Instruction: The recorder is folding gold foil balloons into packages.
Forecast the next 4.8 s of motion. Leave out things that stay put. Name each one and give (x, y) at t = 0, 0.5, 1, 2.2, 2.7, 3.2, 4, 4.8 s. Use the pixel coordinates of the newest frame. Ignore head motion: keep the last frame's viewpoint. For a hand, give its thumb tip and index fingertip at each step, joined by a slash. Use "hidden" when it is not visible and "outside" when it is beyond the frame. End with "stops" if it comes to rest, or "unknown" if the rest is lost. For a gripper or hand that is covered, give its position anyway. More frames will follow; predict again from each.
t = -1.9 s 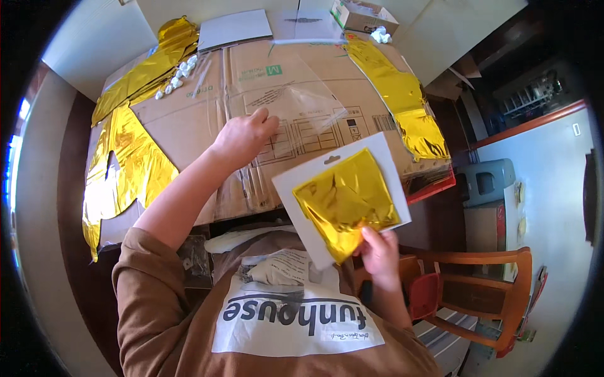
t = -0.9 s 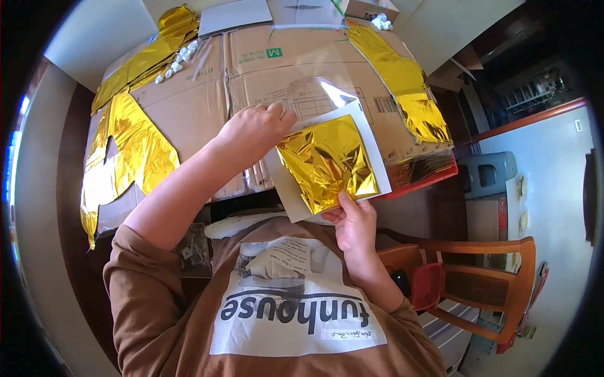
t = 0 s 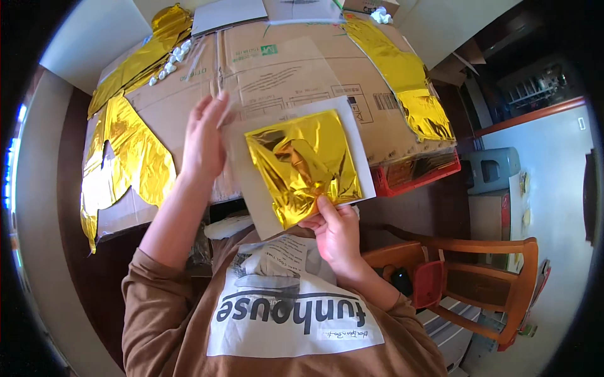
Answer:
folded gold foil balloons on a backing card: (302, 165) (276, 200) (286, 226) (297, 165) (295, 146) (290, 139) (285, 127) (285, 127)
clear plastic bag with warning text: (278, 92) (260, 133) (279, 202) (291, 166) (290, 149) (285, 141) (283, 128) (283, 128)
left hand: (222, 96)/(216, 90) (233, 181)/(243, 149) (234, 248)/(242, 232) (268, 217)/(245, 175) (269, 203)/(264, 144) (280, 200)/(285, 164) (293, 189)/(296, 166) (290, 181)/(291, 171)
right hand: (324, 195)/(313, 193) (326, 231)/(316, 207) (331, 236)/(317, 232) (337, 205)/(331, 197) (329, 184)/(326, 180) (331, 180)/(339, 181) (276, 89)/(289, 90) (257, 81)/(266, 81)

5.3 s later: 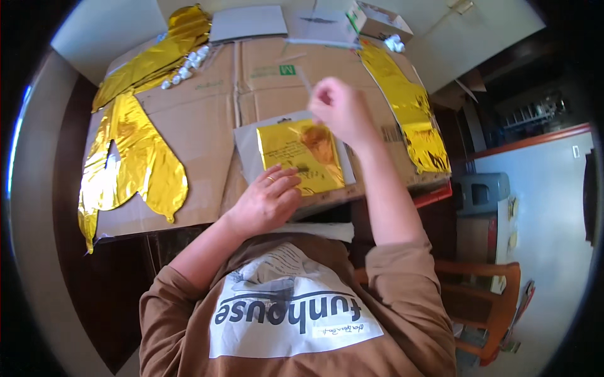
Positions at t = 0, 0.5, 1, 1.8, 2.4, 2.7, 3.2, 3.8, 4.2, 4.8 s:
short clear plastic straw: (305, 81) (341, 182) (333, 159) (330, 169) stops
thin adhesive backing strip: hidden hidden hidden hidden (349, 205) (328, 231) (250, 217) hidden hidden hidden
left hand: (294, 200)/(297, 193) (291, 196)/(294, 190) (292, 193)/(294, 188) (313, 193)/(330, 188) (312, 193)/(331, 190) (317, 203)/(336, 188) (239, 224)/(245, 222) (166, 246)/(158, 245) (160, 247)/(154, 238) (217, 280)/(210, 250)
right hand: (310, 105)/(313, 104) (341, 194)/(347, 196) (340, 182)/(343, 169) (354, 200)/(359, 190) (351, 212)/(356, 209) (337, 255)/(347, 251) (339, 200)/(348, 192) (346, 218)/(348, 194) (330, 224)/(326, 196) (332, 222)/(327, 195)

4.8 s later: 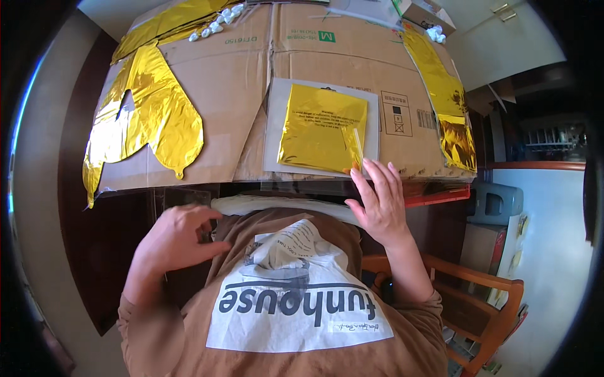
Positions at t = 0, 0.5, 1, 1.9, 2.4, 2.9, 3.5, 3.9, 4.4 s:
folded gold foil balloons on a backing card: (323, 128) (323, 128) (323, 128) (358, 142) (361, 136) (354, 105) (465, 207) hidden hidden
clear plastic bag with warning text: (322, 129) (323, 135) (318, 128) (355, 139) (359, 135) (353, 102) (463, 206) hidden hidden
short clear plastic straw: (358, 143) (358, 143) (358, 143) (393, 179) (391, 158) (389, 139) hidden hidden hidden
left hand: (221, 248)/(218, 214) (269, 182)/(266, 174) (266, 169)/(270, 122) (249, 175)/(243, 93) (293, 139)/(293, 89) (307, 103)/(310, 80) (299, 183)/(319, 159) (266, 181)/(276, 171) (194, 166)/(184, 140)
right hand: (353, 201)/(354, 170) (358, 185)/(364, 179) (374, 167)/(398, 164) (385, 199)/(374, 192) (398, 142)/(414, 109) (441, 91)/(431, 76) (474, 200)/(469, 197) (438, 162)/(438, 157) (345, 211)/(337, 202)

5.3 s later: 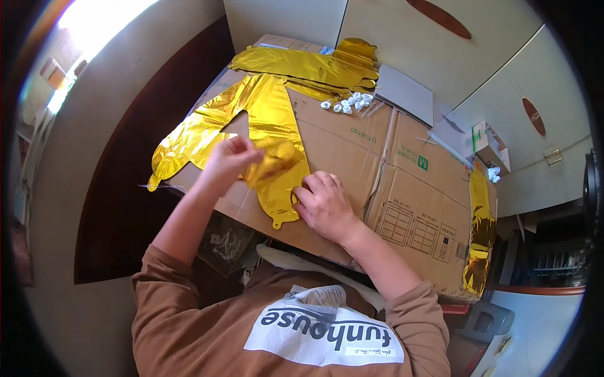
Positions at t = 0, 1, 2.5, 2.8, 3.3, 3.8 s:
gold foil letter A balloon: (247, 121) (53, 170) (426, 205) (408, 200) (412, 205) (361, 203)
right hand: (298, 206)/(300, 192) (271, 160)/(277, 133) (448, 239)/(461, 211) (438, 236)/(445, 215) (433, 236)/(443, 222) (469, 189)/(473, 195)

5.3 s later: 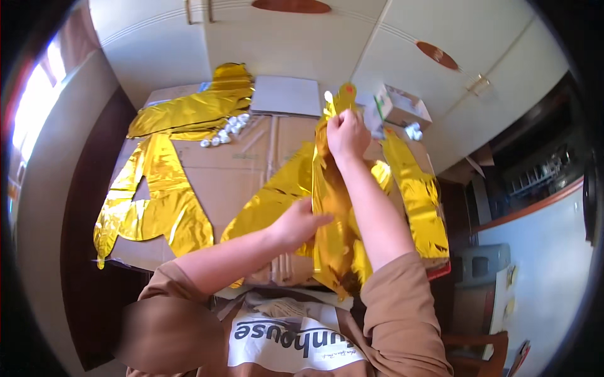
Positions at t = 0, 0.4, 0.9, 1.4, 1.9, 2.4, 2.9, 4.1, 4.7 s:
long narrow gold foil balloon: (338, 198) (310, 197) (295, 158) (295, 158) (295, 158) (295, 158) (295, 158) hidden hidden
gold foil letter L balloon: (198, 106) (198, 106) (192, 115) (186, 113) (191, 115) (187, 116) (114, 64) (311, 216) (314, 198)
left hand: (335, 214)/(335, 208) (232, 110)/(229, 106) (244, 99)/(240, 101) (237, 83)/(233, 81) (242, 105)/(244, 104) (236, 88)/(230, 91) (100, 44)/(99, 43) (293, 88)/(331, 117) (284, 182)/(284, 164)
right hand: (335, 117)/(340, 121) (316, 135)/(325, 141) (285, 111)/(292, 114) (257, 99)/(256, 99) (257, 103)/(254, 98) (244, 104)/(244, 97) (227, 113)/(237, 97) (353, 304)/(351, 296) (307, 258)/(307, 251)

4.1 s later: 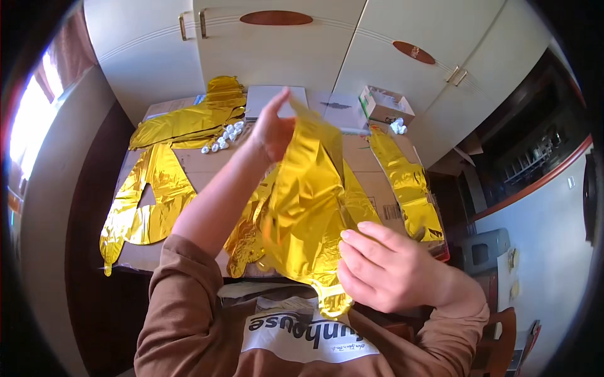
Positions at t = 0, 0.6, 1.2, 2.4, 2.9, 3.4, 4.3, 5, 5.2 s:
gold foil letter L balloon: (307, 203) (308, 192) (307, 191) (309, 211) (313, 207) (314, 206) (320, 211) stops
left hand: (282, 92)/(317, 116) (279, 179)/(278, 164) (279, 198)/(282, 175) (270, 205)/(277, 185) (281, 202)/(284, 182) (293, 207)/(292, 184) (303, 227)/(309, 202) stops
right hand: (352, 272)/(350, 263) (307, 247)/(306, 240) (309, 256)/(308, 248) (354, 265)/(351, 263) (366, 245)/(368, 240) (365, 247)/(370, 238) (367, 254)/(374, 244) (369, 253)/(369, 252) (359, 256)/(364, 253)

